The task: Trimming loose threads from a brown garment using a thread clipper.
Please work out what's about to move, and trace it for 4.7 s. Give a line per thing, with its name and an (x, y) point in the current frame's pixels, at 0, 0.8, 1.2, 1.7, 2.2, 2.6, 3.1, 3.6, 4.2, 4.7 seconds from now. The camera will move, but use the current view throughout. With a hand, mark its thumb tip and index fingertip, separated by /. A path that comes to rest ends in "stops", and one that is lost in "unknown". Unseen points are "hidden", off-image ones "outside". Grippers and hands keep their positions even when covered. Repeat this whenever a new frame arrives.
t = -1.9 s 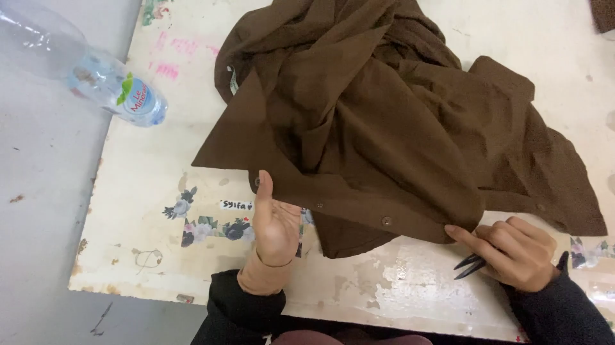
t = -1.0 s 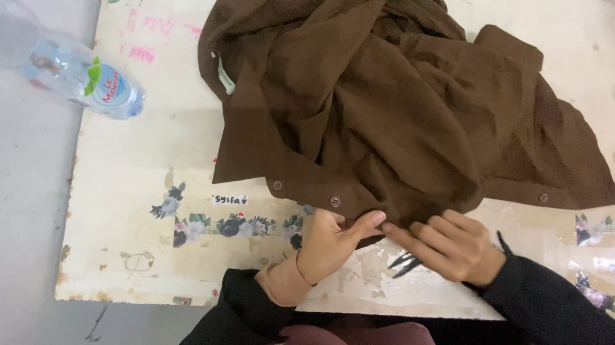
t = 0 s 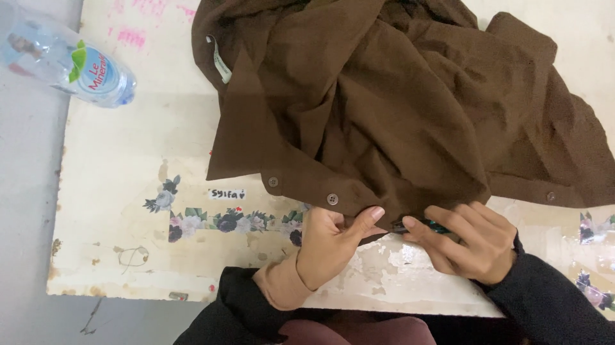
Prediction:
black thread clipper: (423, 226) (438, 240) (435, 230) (407, 267) (506, 149) (508, 243) (518, 121) (547, 108) (579, 92) (499, 119)
brown button-up shirt: (394, 110) (392, 114) (393, 110) (398, 110) (381, 136) (384, 160) (384, 175) (425, 183) (386, 122) (398, 98)
left hand: (383, 210)/(343, 239) (315, 186)/(337, 206) (338, 199)/(334, 201) (282, 193)/(270, 171) (260, 170)/(227, 137) (305, 122)/(271, 92) (234, 84)/(231, 55) (150, 84)/(78, 97) (223, 134)/(187, 92) (314, 170)/(297, 116)
right hand: (406, 237)/(408, 221) (442, 233)/(424, 204) (425, 216)/(427, 197) (413, 253)/(385, 250) (500, 145)/(497, 103) (503, 241)/(500, 206) (516, 129)/(509, 104) outside (571, 98)/(584, 57) (497, 126)/(484, 98)

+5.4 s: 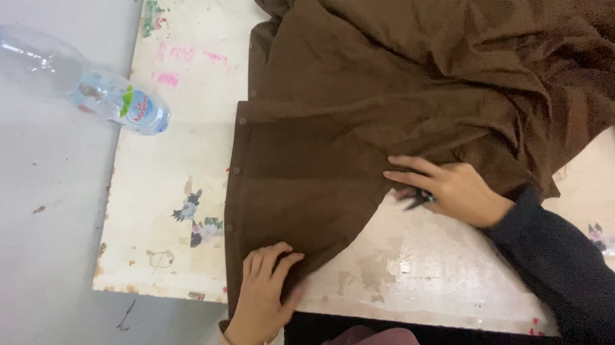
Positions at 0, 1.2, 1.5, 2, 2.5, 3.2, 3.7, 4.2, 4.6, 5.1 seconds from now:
black thread clipper: (417, 197) (438, 265) (454, 249) (458, 231) (469, 183) (537, 193) (482, 236) outside (570, 191) (568, 193)
brown button-up shirt: (384, 105) (422, 124) (438, 114) (433, 113) (421, 112) (442, 111) (438, 110) (443, 108) (420, 117) (422, 120)
left hand: (298, 282)/(299, 255) (359, 294)/(358, 294) (359, 219)/(340, 242) (344, 218)/(326, 246) (177, 253)/(198, 256) (86, 236)/(103, 211) (398, 243)/(402, 256) (265, 219)/(269, 217) (258, 180)/(242, 197) (265, 180)/(255, 175)
right hand: (420, 193)/(396, 174) (412, 294)/(391, 266) (410, 260)/(413, 258) (417, 239)/(413, 233) (452, 172)/(465, 149) (492, 191)/(480, 199) (462, 209)/(449, 203) outside (539, 190)/(534, 194) (535, 189)/(531, 198)

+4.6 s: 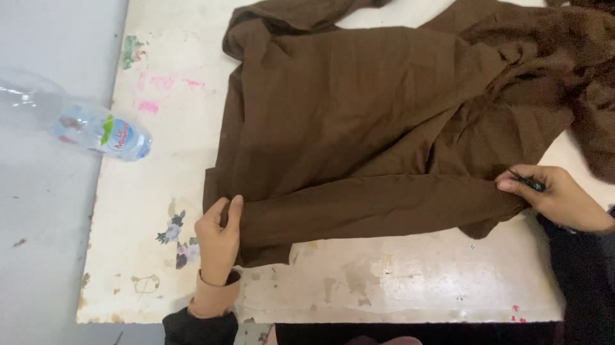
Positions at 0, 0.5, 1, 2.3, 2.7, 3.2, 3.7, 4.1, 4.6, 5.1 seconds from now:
black thread clipper: (529, 181) (526, 182) (516, 204) (564, 191) (488, 189) (501, 187) (477, 230) (501, 222) (448, 203) (439, 212)
brown button-up shirt: (384, 125) (386, 126) (413, 131) (410, 134) (428, 125) (417, 126) (413, 127) stops
left hand: (237, 196)/(223, 214) (242, 194)/(232, 190) (487, 212)/(485, 185) (331, 216)/(290, 236) (354, 190)/(340, 192) (392, 205)/(360, 237) (398, 207)/(369, 246) (384, 201)/(348, 239) stops
right hand: (502, 182)/(499, 186) (497, 181)/(496, 190) (476, 202)/(469, 202) (505, 187)/(497, 154) (432, 199)/(429, 215) (444, 171)/(436, 173) (452, 205)/(425, 212) (442, 234)/(442, 183) (413, 221)/(423, 194) (420, 216)/(422, 204)

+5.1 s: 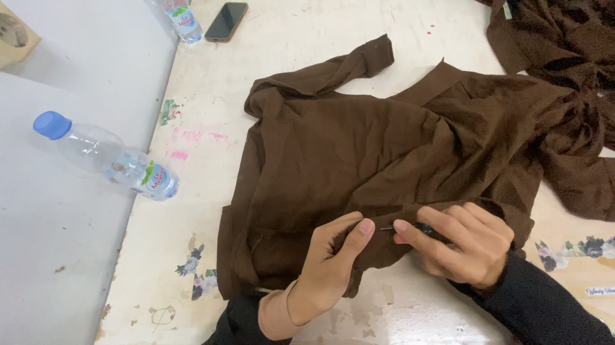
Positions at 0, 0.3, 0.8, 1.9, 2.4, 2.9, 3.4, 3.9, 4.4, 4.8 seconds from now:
black thread clipper: (415, 229) (419, 230) (462, 222) (505, 212) (550, 208) (573, 204) (579, 190) (447, 245) (491, 212) (538, 230)
brown button-up shirt: (389, 163) (391, 164) (389, 162) (376, 170) (377, 171) (372, 166) (367, 178) (364, 177) (369, 177) (356, 176)
left hand: (369, 220)/(345, 250) (362, 214)/(354, 241) (261, 192)/(277, 197) (205, 198)/(217, 220) (301, 207)/(284, 187) (330, 212)/(345, 214) (320, 213)/(332, 234) (421, 263)/(414, 245) (386, 238)/(374, 247) (329, 210)/(318, 178)
right hand: (402, 234)/(401, 222) (392, 249)/(389, 219) (431, 233)/(419, 212) (507, 207)/(492, 182) (541, 209)/(529, 183) (538, 200)/(538, 193) (548, 184)/(549, 190) (418, 261)/(413, 240) (465, 194)/(462, 180) (481, 156)/(478, 148)

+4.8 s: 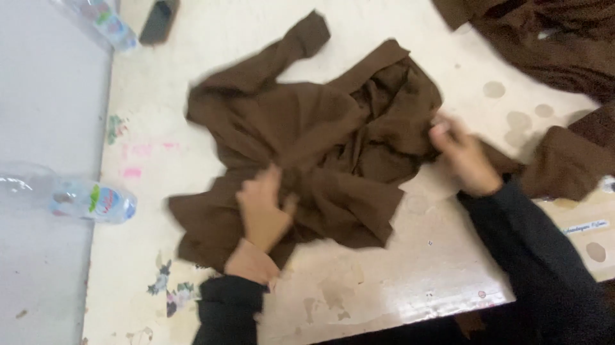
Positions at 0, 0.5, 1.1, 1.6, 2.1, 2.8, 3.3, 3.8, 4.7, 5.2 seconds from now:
black thread clipper: (487, 183) (544, 194) outside hidden hidden (361, 107) (322, 166) (380, 117) hidden hidden
brown button-up shirt: (322, 158) (410, 211) (593, 247) stops
brown button-up shirt: (538, 43) (538, 43) (538, 43) outside (399, 32) (336, 123) (283, 169) (335, 226) (301, 151) (326, 156)
left hand: (293, 198)/(276, 168) (420, 308)/(434, 278) (394, 194)/(388, 161) (369, 159)/(364, 136) (332, 124)/(313, 88) (252, 227)/(251, 205) (148, 257)/(83, 259) (226, 281)/(172, 253) (97, 215)/(66, 195) (162, 172)/(163, 176)
right hand: (426, 119)/(427, 111) (443, 238)/(454, 194) (595, 201)/(594, 162) (483, 45)/(486, 31) (334, 211)/(319, 211) (359, 111)/(341, 89) (321, 166)/(310, 156) (357, 131)/(356, 95) (540, 73)/(565, 57) (473, 79)/(494, 75)

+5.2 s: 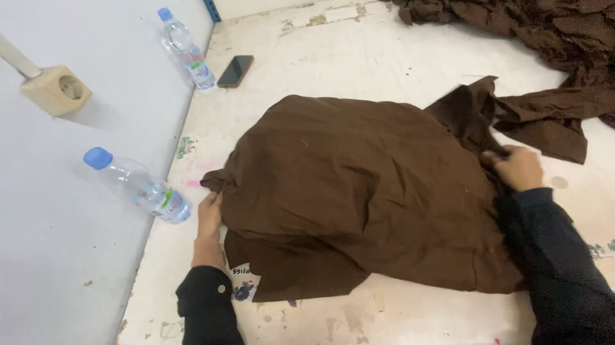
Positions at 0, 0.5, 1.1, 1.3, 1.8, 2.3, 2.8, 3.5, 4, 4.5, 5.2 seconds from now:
black thread clipper: hidden hidden (431, 180) (415, 165) (426, 164) (439, 167) (443, 187) (417, 182) (418, 185) (420, 205) (465, 211)
brown button-up shirt: (360, 192) (361, 194) (364, 201) (356, 190) (357, 178) (362, 182) (359, 182) (357, 178) (362, 179) (362, 178) (354, 177)
left hand: (219, 188)/(216, 192) (201, 181)/(180, 166) (316, 194)/(315, 184) (366, 206)/(347, 173) (363, 177)/(344, 171) (379, 188)/(362, 193) (374, 182)/(376, 181) (363, 189)/(360, 171) (370, 192)/(364, 169) (379, 197)/(369, 171) (365, 187)/(359, 180)
right hand: (490, 146)/(510, 146) (585, 153)/(565, 129) (413, 189)/(411, 160) (396, 167)/(395, 170) (394, 160)/(396, 177) (396, 167)/(396, 148) (406, 174)/(402, 186) (408, 188)/(416, 170) (405, 187)/(404, 180) (410, 191)/(406, 176) (446, 205)/(427, 193)

